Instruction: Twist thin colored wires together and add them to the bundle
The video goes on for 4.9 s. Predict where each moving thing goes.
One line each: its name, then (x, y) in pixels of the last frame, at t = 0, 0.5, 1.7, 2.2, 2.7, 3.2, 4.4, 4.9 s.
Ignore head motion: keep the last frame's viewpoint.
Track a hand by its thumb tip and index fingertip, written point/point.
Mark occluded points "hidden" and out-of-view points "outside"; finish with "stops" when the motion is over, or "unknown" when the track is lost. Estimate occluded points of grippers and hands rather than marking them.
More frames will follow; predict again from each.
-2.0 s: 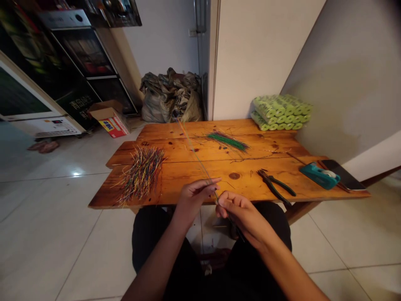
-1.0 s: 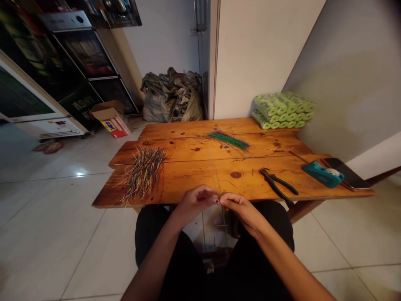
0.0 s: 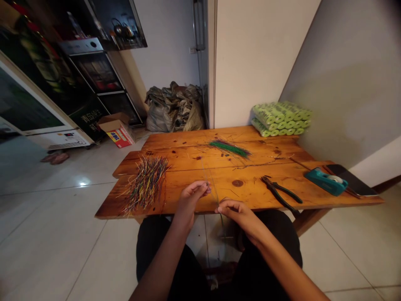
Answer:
bunch of thin green and orange wires: (216, 198) (218, 207) (207, 213) (216, 213) (221, 211) stops
short dark tie wire: (231, 192) (231, 192) (231, 192) hidden hidden hidden (224, 202) (225, 202)
left hand: (208, 186)/(209, 185) (207, 187)/(207, 187) (211, 214)/(211, 215) (218, 217)/(218, 217) (216, 210)/(222, 198) (215, 209)/(224, 198) (218, 214)/(225, 202) (219, 216)/(226, 207)
right hand: (218, 207)/(217, 212) (217, 209)/(215, 215) (219, 218)/(214, 228) (234, 204)/(230, 193) (231, 210)/(226, 197) (233, 210)/(226, 204) (232, 211)/(225, 203) (230, 202)/(226, 204)

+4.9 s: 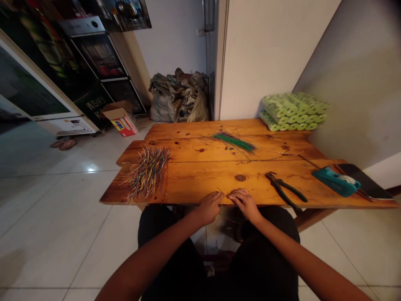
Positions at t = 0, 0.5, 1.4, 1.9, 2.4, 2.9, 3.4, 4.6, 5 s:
bunch of thin green and orange wires: (224, 205) (228, 204) (203, 198) (204, 201) (207, 206) (204, 212) (203, 206) (199, 211) (200, 211)
short dark tie wire: (226, 196) (240, 194) (231, 172) (210, 200) (211, 210) (212, 213) (209, 206) (206, 210) (205, 211)
left hand: (220, 209)/(227, 201) (226, 213)/(227, 212) (196, 193)/(196, 194) (208, 203)/(209, 205) (209, 207)/(211, 209) (211, 216)/(209, 215) (207, 205)/(206, 205) (200, 215)/(202, 208) (202, 210)/(198, 214)
right hand: (231, 197)/(228, 197) (250, 192)/(244, 195) (234, 169)/(230, 171) (210, 200)/(213, 198) (212, 211)/(214, 202) (211, 213)/(212, 198) (211, 208)/(213, 200) (206, 213)/(213, 206) (215, 222)/(206, 225)

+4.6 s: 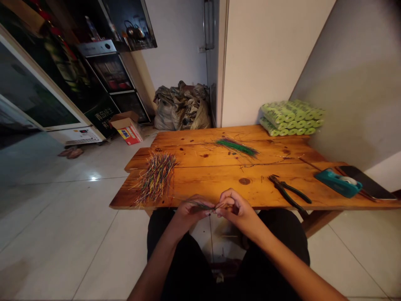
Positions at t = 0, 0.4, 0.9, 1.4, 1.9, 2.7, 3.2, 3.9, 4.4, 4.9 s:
bunch of thin green and orange wires: (209, 208) (210, 208) (211, 206) (207, 209) (199, 213) (198, 219) (197, 223) (194, 213) (195, 223) (192, 221)
short dark tie wire: (216, 208) (215, 208) (217, 205) (220, 210) (218, 207) (223, 211) (224, 211) (220, 206) (223, 212) (221, 214)
left hand: (210, 213)/(211, 206) (212, 208)/(208, 211) (215, 205)/(215, 205) (216, 209)/(217, 212) (213, 210)/(214, 210) (216, 212)/(218, 213) (219, 213)/(220, 215) (214, 208)/(214, 211) (216, 213)/(218, 215) (216, 213)/(216, 215)
right hand: (216, 209)/(221, 204) (225, 218)/(216, 220) (223, 206)/(223, 198) (218, 214)/(223, 213) (223, 210)/(220, 202) (224, 206)/(226, 220) (224, 217)/(227, 217) (227, 209)/(226, 203) (222, 206)/(223, 225) (224, 212)/(220, 217)

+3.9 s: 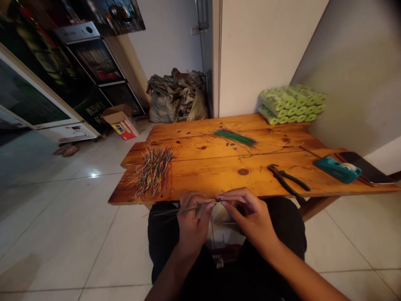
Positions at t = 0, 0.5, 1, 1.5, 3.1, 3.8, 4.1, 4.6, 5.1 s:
bunch of thin green and orange wires: (191, 208) (192, 219) (189, 217) (209, 191) (150, 165) hidden hidden hidden hidden
short dark tie wire: (217, 200) (221, 206) (219, 208) (220, 200) hidden hidden hidden hidden hidden
left hand: (212, 202)/(212, 205) (214, 207)/(215, 209) (214, 207)/(214, 209) (217, 201)/(221, 199) (158, 168)/(161, 171) (178, 208)/(181, 210) (178, 207)/(180, 210) (177, 205)/(179, 207) (178, 206)/(179, 207)
right hand: (225, 202)/(223, 197) (220, 199)/(221, 219) (222, 205)/(218, 211) (223, 201)/(218, 208) unknown

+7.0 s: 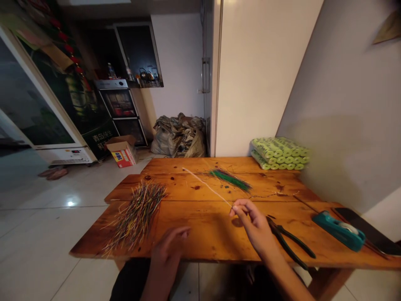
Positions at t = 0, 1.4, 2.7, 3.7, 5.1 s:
bunch of thin pale yellow wires: (213, 190) (206, 226) (187, 230) (179, 232) (205, 256)
left hand: (186, 236)/(189, 230) (211, 238)/(213, 234) (190, 232)/(191, 230) (177, 227)/(177, 224) (202, 248)/(204, 249)
right hand: (234, 207)/(234, 209) (217, 252)/(216, 258) (228, 250)/(217, 253) (223, 275)/(223, 298) (228, 273)/(230, 290)

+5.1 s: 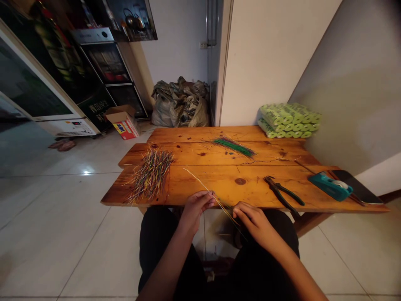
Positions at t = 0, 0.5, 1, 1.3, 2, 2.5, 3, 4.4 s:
bunch of thin pale yellow wires: (216, 199) (219, 203) (224, 209) (218, 208) (199, 201) (198, 199) (198, 199) (209, 208)
short dark tie wire: hidden hidden hidden hidden hidden (233, 194) (222, 203) (211, 210)
left hand: (213, 194)/(214, 195) (217, 196)/(219, 197) (226, 207)/(227, 209) (220, 212)/(223, 211) (201, 201)/(201, 201) (198, 199)/(197, 198) (199, 198)/(199, 198) (210, 209)/(211, 210)
right hand: (235, 209)/(236, 219) (238, 217)/(240, 229) (232, 212)/(225, 217) (221, 218)/(220, 225) (235, 176)/(237, 169) (228, 196)/(227, 187) (225, 206)/(221, 204) (213, 212)/(211, 206)

